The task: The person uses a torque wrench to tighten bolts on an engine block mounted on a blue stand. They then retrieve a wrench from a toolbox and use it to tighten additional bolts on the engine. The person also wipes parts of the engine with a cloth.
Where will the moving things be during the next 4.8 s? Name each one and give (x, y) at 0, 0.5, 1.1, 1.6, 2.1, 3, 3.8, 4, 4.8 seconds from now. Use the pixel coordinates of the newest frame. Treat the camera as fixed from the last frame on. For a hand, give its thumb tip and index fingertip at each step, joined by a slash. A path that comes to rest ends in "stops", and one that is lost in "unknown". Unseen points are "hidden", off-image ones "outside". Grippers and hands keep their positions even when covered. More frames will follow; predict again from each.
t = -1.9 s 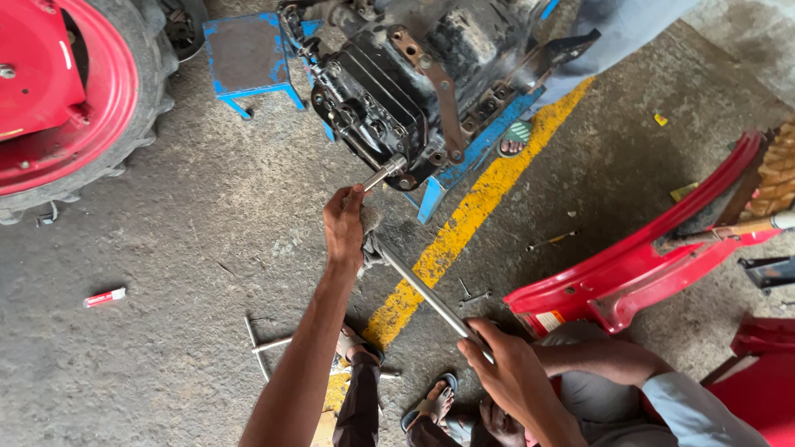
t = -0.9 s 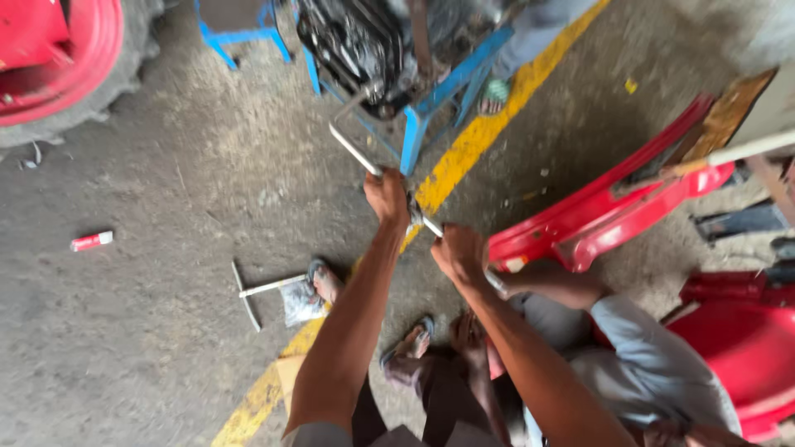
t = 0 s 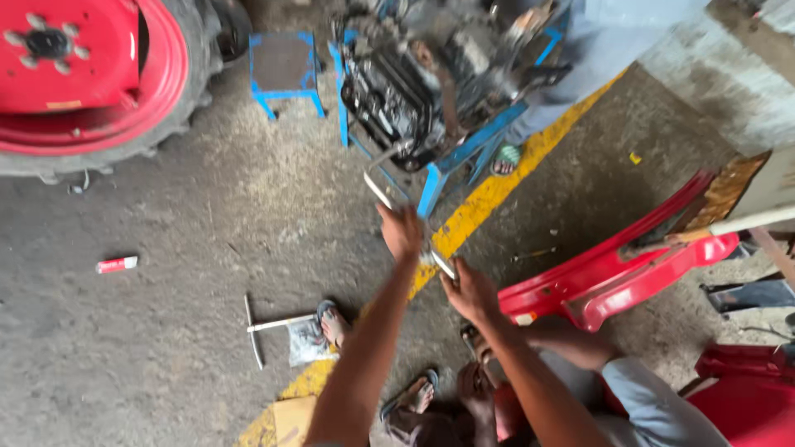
long L-shaped steel socket wrench: (415, 233) (409, 235) (412, 218) (367, 163) (384, 188) (397, 208) (389, 184) (392, 187) (411, 211)
grey cloth rag: (425, 252) (392, 218) (389, 197) (348, 161) (365, 180) (376, 190) (368, 170) (371, 173) (390, 198)
left hand: (405, 201)/(388, 202) (363, 178)/(370, 182) (355, 159)/(361, 160) (323, 131)/(334, 143) (323, 156)/(332, 165) (337, 147)/(343, 150) (333, 127)/(350, 133) (336, 128)/(350, 134) (331, 129)/(351, 155)
right hand: (444, 275)/(452, 269) (446, 278)/(458, 277) (455, 259)/(461, 264) (416, 201)/(433, 203) (424, 216)/(430, 216) (434, 237)/(437, 237) (441, 228)/(449, 221) (460, 230)/(469, 230) (449, 243)/(455, 241)

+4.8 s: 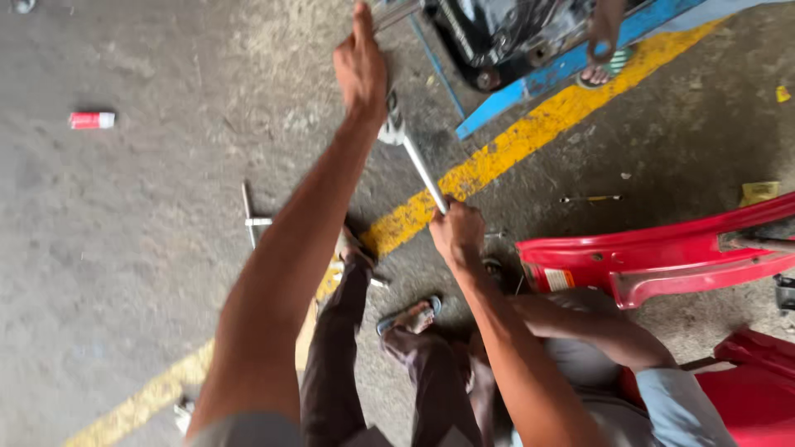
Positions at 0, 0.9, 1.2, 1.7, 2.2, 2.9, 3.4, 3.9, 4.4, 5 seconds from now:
long L-shaped steel socket wrench: (410, 147) (409, 134) (402, 123) (413, 105) (404, 127) (364, 105) (334, 94) (348, 95) (408, 106) (406, 83)
grey cloth rag: (391, 122) (390, 113) (386, 103) (388, 77) (382, 101) (406, 141) (400, 124) (393, 106) (386, 88) (388, 60)
left hand: (354, 4)/(365, 50) (379, 17)/(390, 51) (379, 8)/(388, 21) (374, 1)/(390, 6) (376, 14)/(384, 21) (386, 118)/(378, 111) (379, 132)/(368, 121) (392, 137)/(381, 132) (411, 30)/(411, 31) outside
right hand: (435, 195)/(441, 194) (424, 186)/(429, 191) (429, 198)/(437, 202) (472, 204)/(483, 196) (452, 221)/(457, 221) (400, 158)/(414, 167) (392, 167)/(404, 173) (402, 169)/(416, 171) (445, 202)/(450, 204) (446, 167)/(450, 172)

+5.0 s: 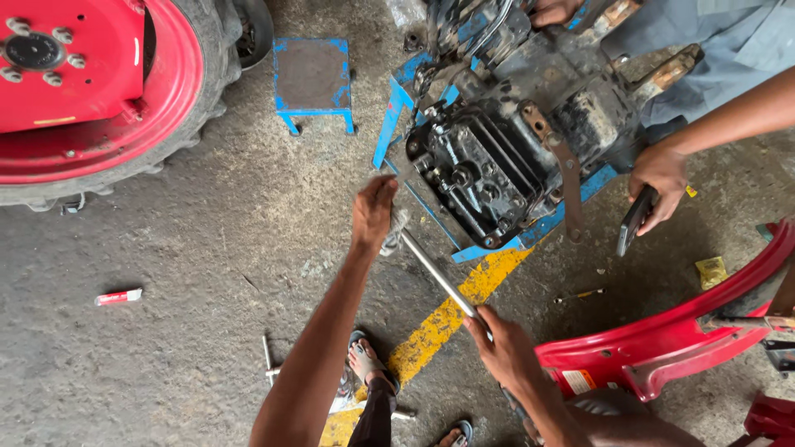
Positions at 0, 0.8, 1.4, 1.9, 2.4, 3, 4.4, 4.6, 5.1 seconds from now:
long L-shaped steel socket wrench: (415, 250) (415, 235) (397, 210) (395, 199) (401, 206) (408, 203) (355, 184) (357, 152) (370, 147)
grey cloth rag: (395, 231) (410, 232) (413, 215) (415, 205) (380, 195) (388, 186) hidden hidden hidden
left hand: (390, 180)/(396, 180) (383, 185)/(377, 185) (382, 179)/(379, 178) (388, 188)/(384, 175) (384, 144)/(382, 142) (372, 129)/(381, 141) (395, 195)/(379, 187) (396, 190)/(385, 187) (406, 185)/(397, 183)
right hand: (466, 321)/(470, 322) (447, 278)/(448, 277) (431, 263)/(433, 265) (432, 253)/(435, 257) (444, 275)/(452, 269) (476, 279)/(482, 273) (408, 230)/(415, 231) stops

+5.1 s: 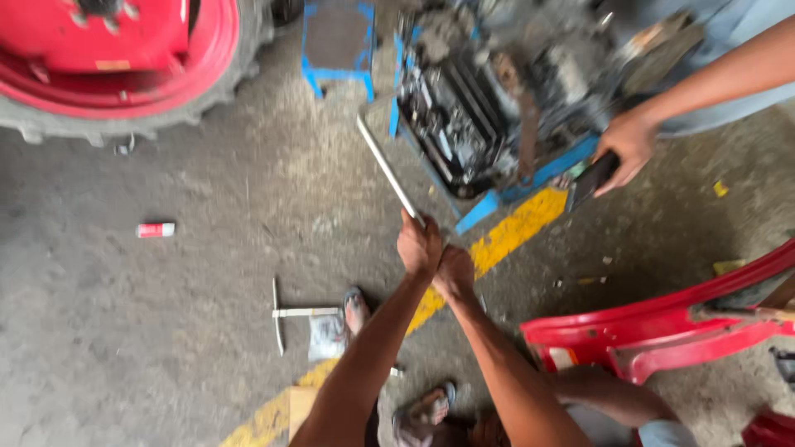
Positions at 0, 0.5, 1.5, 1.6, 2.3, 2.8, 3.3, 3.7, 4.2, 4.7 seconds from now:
long L-shaped steel socket wrench: (393, 181) (399, 177) (397, 178) (397, 184) (412, 188) (382, 158) (404, 195) (412, 226) (413, 209) (409, 196)
grey cloth rag: hidden hidden (378, 154) (379, 159) hidden hidden (391, 177) (398, 203) (393, 185) (390, 171)
left hand: (426, 219)/(418, 218) (439, 216)/(423, 213) (359, 100)/(373, 107) (361, 105)/(371, 110) unknown
right hand: (426, 259)/(440, 265) (431, 250)/(443, 248) (443, 239)/(445, 238) (437, 248)/(441, 250) (436, 253)/(437, 256) (399, 201)/(400, 204) (415, 259)/(422, 263) (435, 311)/(441, 318) (451, 280)/(455, 288) (444, 273)/(453, 275)

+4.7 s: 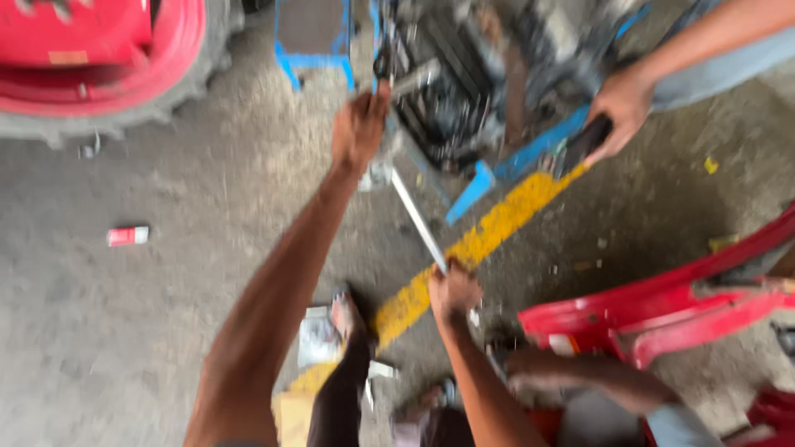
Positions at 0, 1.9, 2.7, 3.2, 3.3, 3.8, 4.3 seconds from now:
long L-shaped steel socket wrench: (401, 189) (382, 190) (390, 229) (394, 223) (393, 224) (392, 240) (397, 247)
grey cloth rag: (379, 164) (360, 173) (371, 208) (379, 202) (377, 204) (378, 215) (382, 220)
left hand: (371, 97)/(384, 112) (353, 113)/(371, 122) (376, 140)/(387, 158) (393, 138)/(388, 160) (394, 141)/(385, 163) (391, 151)/(388, 173) (389, 159)/(391, 183)
right hand: (438, 266)/(448, 269) (410, 254)/(416, 260) (423, 291)/(421, 287) (418, 291)/(412, 289) (419, 291)/(413, 291) (416, 307)/(413, 315) (432, 338)/(430, 345)

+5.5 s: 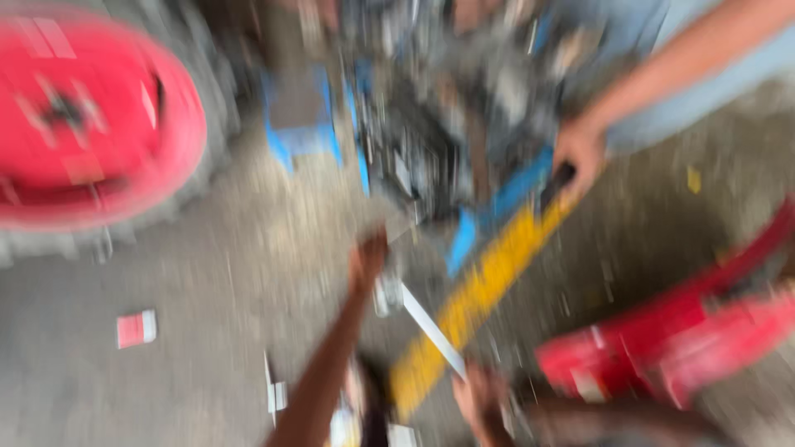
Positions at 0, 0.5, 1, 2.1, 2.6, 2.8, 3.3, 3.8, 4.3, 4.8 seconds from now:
long L-shaped steel socket wrench: (415, 308) (409, 267) (417, 258) (437, 259) (411, 236) (409, 232) (414, 236) (429, 251) (411, 236) (407, 222)
grey cloth rag: (388, 288) (385, 248) (391, 240) (413, 249) (389, 218) (391, 215) (388, 222) (405, 234) (387, 217) (383, 209)
left hand: (374, 199)/(379, 220) (373, 199)/(384, 207) (378, 182)/(390, 195) (413, 204)/(412, 194) (381, 169)/(389, 184) (381, 164)/(390, 172) (379, 165)/(386, 187) (395, 183)/(396, 194) (372, 170)/(384, 180) (372, 154)/(383, 172)
right hand: (451, 351)/(461, 330) (456, 326)/(467, 330) (464, 315)/(471, 317) (474, 302)/(477, 305) (467, 297)/(464, 301) (469, 306)/(464, 304) (467, 290)/(471, 290) (474, 303)/(477, 305) (470, 292)/(466, 294) (468, 280)/(474, 282)

